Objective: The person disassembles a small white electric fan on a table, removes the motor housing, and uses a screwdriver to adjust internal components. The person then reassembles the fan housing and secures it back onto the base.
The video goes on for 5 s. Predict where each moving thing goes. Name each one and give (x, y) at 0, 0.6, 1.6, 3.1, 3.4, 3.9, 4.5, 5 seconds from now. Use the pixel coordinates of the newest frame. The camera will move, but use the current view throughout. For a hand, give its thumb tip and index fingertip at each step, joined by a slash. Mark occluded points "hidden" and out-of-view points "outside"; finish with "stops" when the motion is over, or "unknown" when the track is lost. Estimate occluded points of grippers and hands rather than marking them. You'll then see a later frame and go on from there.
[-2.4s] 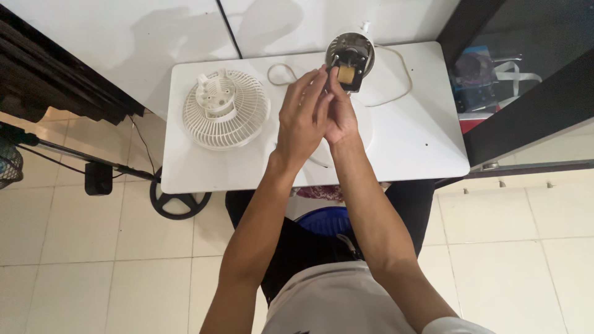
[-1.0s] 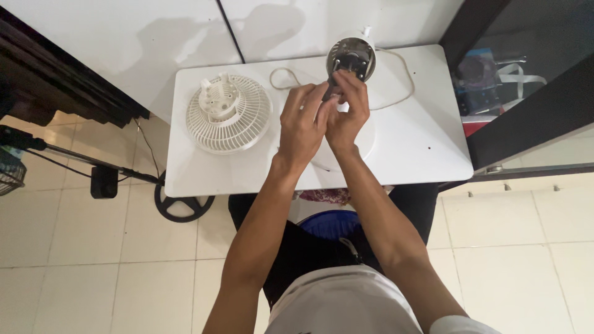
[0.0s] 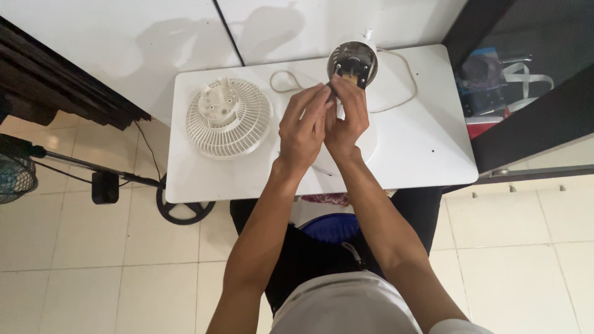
black-handled screwdriver: (331, 93) hidden hidden hidden (336, 95) (318, 120) (359, 158) (395, 131)
left hand: (324, 102)/(326, 88) (330, 102)/(330, 88) (331, 102)/(333, 88) (332, 105)/(334, 88) (333, 105)/(332, 91) (317, 122)/(309, 108) (359, 160)/(356, 146) (396, 132)/(394, 119)
right hand: (329, 91)/(335, 80) (324, 91)/(330, 79) (324, 92)/(336, 73) (324, 95)/(334, 76) (324, 95)/(335, 74) (326, 124)/(326, 114) (366, 163)/(366, 156) (396, 144)/(398, 142)

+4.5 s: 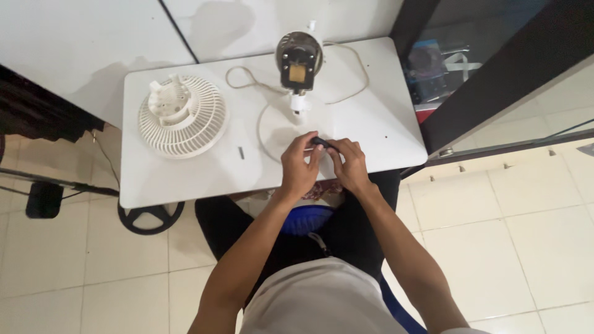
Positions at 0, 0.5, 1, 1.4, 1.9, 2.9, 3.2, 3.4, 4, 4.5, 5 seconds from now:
black-handled screwdriver: (320, 143) (354, 118) (356, 115) (359, 118) stops
left hand: (320, 145)/(317, 132) (356, 119)/(354, 107) (358, 111)/(355, 104) (356, 111)/(350, 95) (322, 132)/(323, 125) (290, 64)/(283, 46) (292, 62)/(288, 47) (290, 59)/(288, 49) (290, 61)/(288, 52) (290, 64)/(287, 54) (288, 67)/(285, 57)
right hand: (329, 149)/(328, 142) (357, 130)/(359, 129) (360, 127)/(361, 123) (358, 129)/(365, 122) (359, 124)/(360, 120) (305, 72)/(315, 46) stops

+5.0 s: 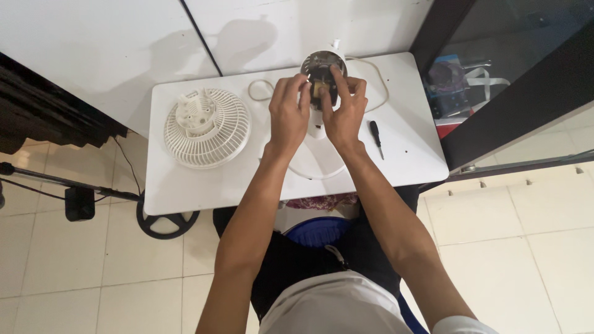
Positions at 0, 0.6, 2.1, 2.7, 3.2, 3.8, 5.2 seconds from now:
long metal screw: (308, 77) (306, 117) (260, 171) (275, 176) (350, 164) (407, 140) (407, 138)
left hand: (307, 85)/(304, 75) (305, 120)/(303, 115) (262, 167)/(263, 163) (274, 168)/(271, 165) (346, 158)/(346, 153) (397, 140)/(401, 136) (399, 137)/(401, 134)
right hand: (323, 90)/(333, 67) (319, 131)/(322, 114) (274, 175)/(275, 170) (283, 178)/(285, 175) (352, 171)/(354, 168) (407, 150)/(409, 150) (405, 149)/(408, 146)

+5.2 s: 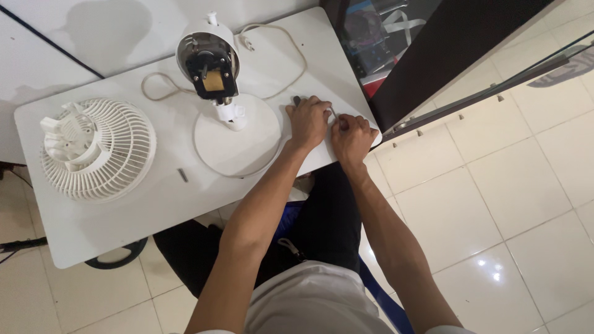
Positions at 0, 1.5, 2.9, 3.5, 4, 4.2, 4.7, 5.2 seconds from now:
black-handled screwdriver: (297, 101) (304, 115) (250, 145) (224, 135) (214, 105) (213, 102) (217, 93) hidden
left hand: (328, 111)/(330, 107) (228, 176)/(226, 170) (246, 157)/(230, 133) (231, 142)/(214, 130) (221, 119)/(203, 108) (219, 117)/(202, 105) (223, 110)/(204, 91) (225, 105)/(215, 95)
right hand: (337, 122)/(340, 119) (299, 124)/(307, 107) (265, 145)/(256, 136) (247, 117)/(246, 99) (237, 85)/(250, 21) (231, 88)/(235, 27) (231, 91)/(232, 22) (224, 104)/(232, 24)

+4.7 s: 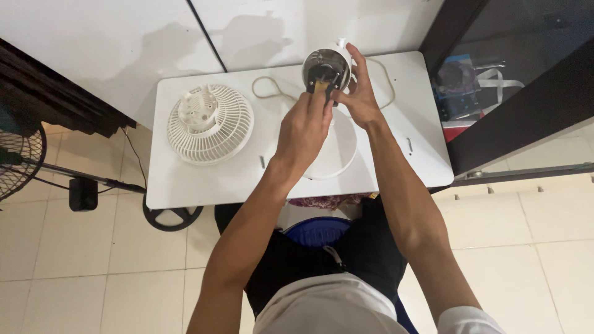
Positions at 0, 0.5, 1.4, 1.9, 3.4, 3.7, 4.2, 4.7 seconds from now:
left hand: (331, 106)/(324, 88) (333, 103)/(328, 94) (335, 101)/(322, 95) (343, 94)/(325, 102) (334, 107)/(352, 89) (336, 103)/(349, 88) (335, 100)/(345, 84) (341, 101)/(336, 83)
right hand: (330, 98)/(349, 45) (321, 107)/(347, 46) (326, 101)/(347, 49) (325, 100)/(346, 50) (343, 94)/(348, 89) (343, 96)/(345, 89) (325, 95)/(341, 41) (319, 91)/(340, 48)

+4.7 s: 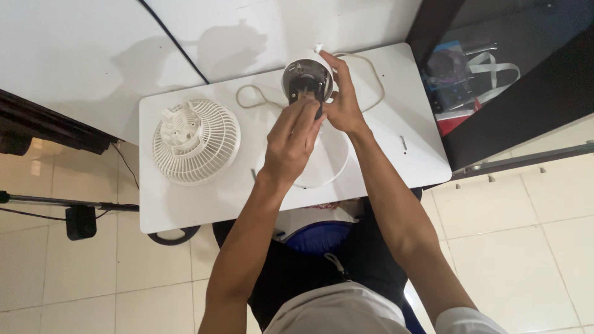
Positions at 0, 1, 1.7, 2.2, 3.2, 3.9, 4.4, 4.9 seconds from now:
left hand: (324, 115)/(316, 98) (305, 103)/(310, 88) (318, 110)/(310, 96) (327, 111)/(306, 97) (339, 112)/(305, 117) (316, 117)/(329, 100) (312, 113)/(324, 97) (320, 111)/(311, 97)
right hand: (304, 100)/(322, 53) (302, 105)/(322, 53) (301, 99)/(320, 52) (301, 98)/(322, 53) (312, 108)/(325, 93) (318, 102)/(320, 93) (306, 100)/(314, 46) (299, 102)/(319, 50)

